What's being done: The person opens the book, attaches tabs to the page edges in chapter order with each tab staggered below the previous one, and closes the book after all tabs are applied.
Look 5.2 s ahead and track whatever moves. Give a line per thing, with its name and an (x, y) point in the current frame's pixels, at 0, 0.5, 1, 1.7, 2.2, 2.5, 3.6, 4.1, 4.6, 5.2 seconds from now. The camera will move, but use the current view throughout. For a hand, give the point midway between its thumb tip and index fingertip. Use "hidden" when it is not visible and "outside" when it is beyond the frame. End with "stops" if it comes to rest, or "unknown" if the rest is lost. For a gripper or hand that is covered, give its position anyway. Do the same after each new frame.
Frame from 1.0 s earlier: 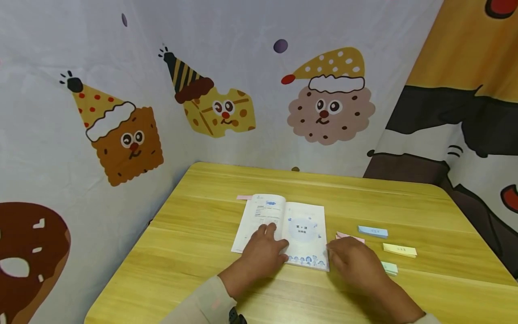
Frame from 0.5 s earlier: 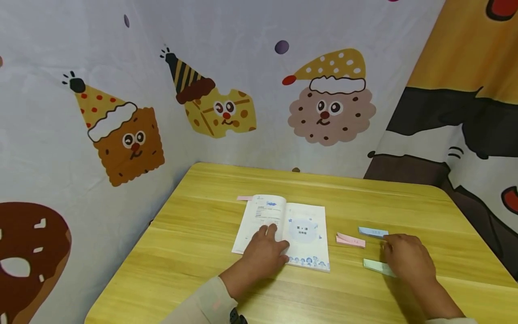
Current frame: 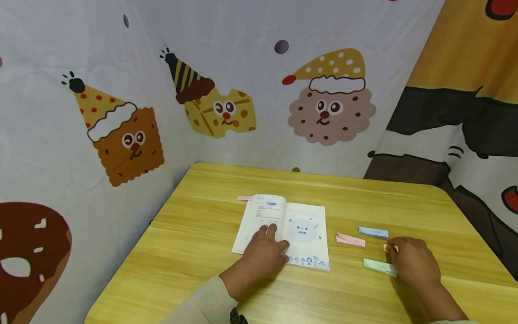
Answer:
yellow sticky tab: (388, 248) (388, 247) (352, 227) (327, 214) (324, 213) (323, 213) (322, 214) (322, 214) (295, 207) (253, 196)
right hand: (390, 249) (391, 250) (356, 228) (326, 214) (324, 213) (323, 213) (323, 214) (322, 213) (321, 219) (327, 237)

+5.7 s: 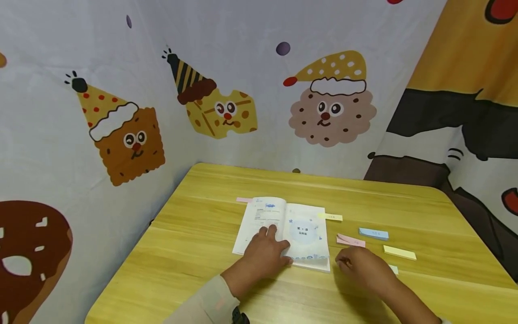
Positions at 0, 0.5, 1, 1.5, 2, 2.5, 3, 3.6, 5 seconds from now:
left hand: (292, 254) (287, 253) (278, 222) (282, 245) (289, 246) (274, 221) (288, 244) (283, 226) (278, 222)
right hand: (338, 265) (314, 259) (317, 264) (322, 263) (320, 243) (323, 264) (323, 259) (316, 259) (321, 260)

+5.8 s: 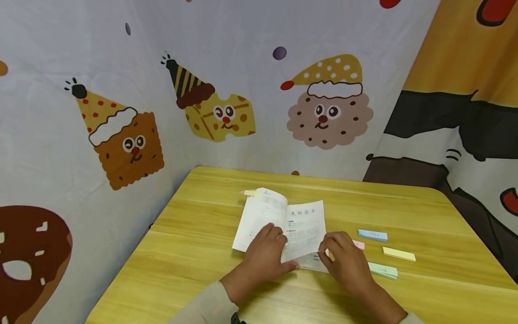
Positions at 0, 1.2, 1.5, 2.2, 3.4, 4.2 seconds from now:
left hand: (292, 254) (289, 252) (283, 242) (277, 241) (277, 240) (278, 231)
right hand: (322, 254) (322, 257) (317, 257) (320, 263) (319, 265) (313, 266)

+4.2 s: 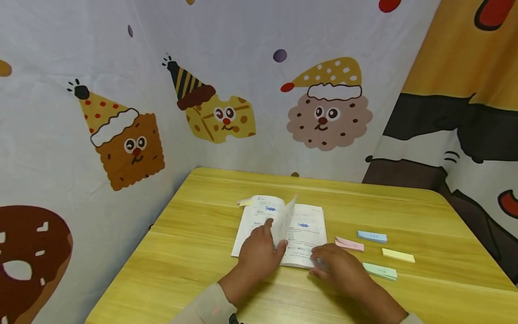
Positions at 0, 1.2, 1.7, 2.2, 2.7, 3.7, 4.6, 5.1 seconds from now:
left hand: (278, 232) (282, 245) (272, 225) (281, 244) (281, 238) (289, 250) (277, 231) (287, 252)
right hand: (313, 266) (317, 257) (319, 267) (323, 261) (314, 259) (328, 259) (318, 267) (320, 265)

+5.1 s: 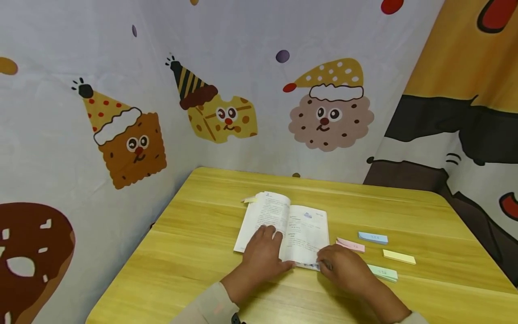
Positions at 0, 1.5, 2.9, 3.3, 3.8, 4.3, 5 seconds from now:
blue sticky tab: (373, 237) (373, 237) (364, 235) (363, 235) (362, 235) (362, 235) (355, 226)
left hand: (288, 252) (276, 234) (296, 254) stops
right hand: (321, 266) (320, 260) (368, 230) (366, 235) (365, 237) (365, 237) (356, 226)

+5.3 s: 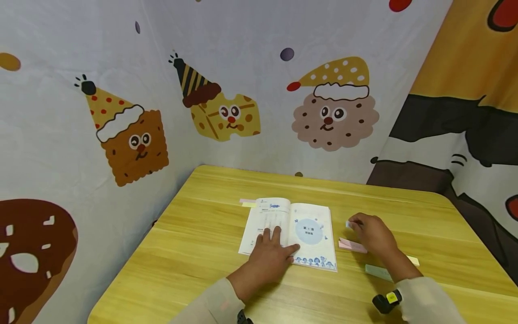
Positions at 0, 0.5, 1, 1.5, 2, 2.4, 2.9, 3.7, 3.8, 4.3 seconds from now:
blue sticky tab: (351, 224) (341, 222) (333, 221) (330, 221) (330, 221) (330, 221) (330, 221) (335, 221) stops
right hand: (352, 224) (342, 222) (333, 220) (330, 220) (329, 219) (329, 220) (328, 220) (335, 245) (340, 250) (342, 272)

